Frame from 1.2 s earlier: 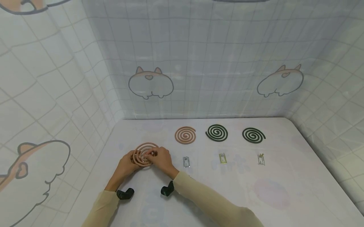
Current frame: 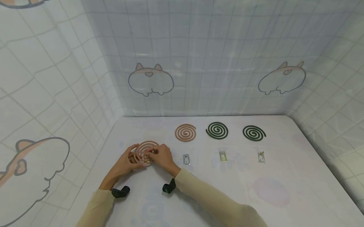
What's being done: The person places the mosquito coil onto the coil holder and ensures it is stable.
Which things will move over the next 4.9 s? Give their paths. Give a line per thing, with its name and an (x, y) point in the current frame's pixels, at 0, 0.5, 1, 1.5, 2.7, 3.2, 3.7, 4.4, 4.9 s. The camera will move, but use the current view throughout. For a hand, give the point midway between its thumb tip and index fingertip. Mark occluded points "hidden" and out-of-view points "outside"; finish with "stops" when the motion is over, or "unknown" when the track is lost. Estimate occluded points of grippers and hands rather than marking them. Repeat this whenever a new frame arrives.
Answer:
left hand: (135, 155) (135, 155) (135, 155) (134, 155) (131, 155) (127, 154) (138, 154) (161, 161) (168, 161)
right hand: (140, 154) (141, 154) (140, 154) (141, 153) (147, 149) (150, 148) (157, 144) (167, 139) (173, 138)

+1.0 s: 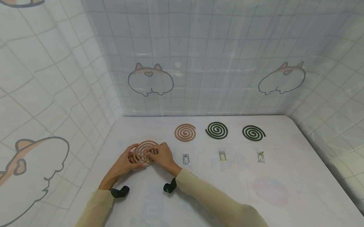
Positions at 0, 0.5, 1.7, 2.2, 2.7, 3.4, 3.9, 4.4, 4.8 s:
left hand: (135, 155) (134, 155) (131, 155) (127, 154) (138, 153) (161, 161) (168, 161) (174, 160) (177, 160)
right hand: (140, 154) (141, 153) (147, 149) (150, 148) (156, 144) (167, 139) (173, 138) (178, 135) (181, 134)

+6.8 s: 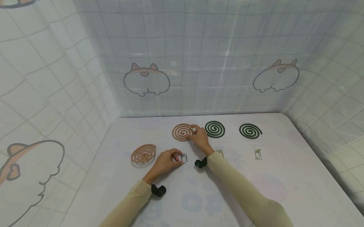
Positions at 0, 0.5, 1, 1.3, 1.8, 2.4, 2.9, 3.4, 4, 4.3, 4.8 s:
right hand: (183, 131) (184, 132) (185, 132) (184, 133) (184, 131) (180, 130) (178, 131) (176, 131) (178, 134) (179, 135) (178, 138)

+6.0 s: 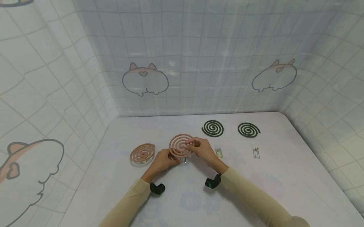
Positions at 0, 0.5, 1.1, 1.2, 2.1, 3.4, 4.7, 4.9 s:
right hand: (180, 146) (180, 147) (180, 149) (180, 150) (178, 152) stops

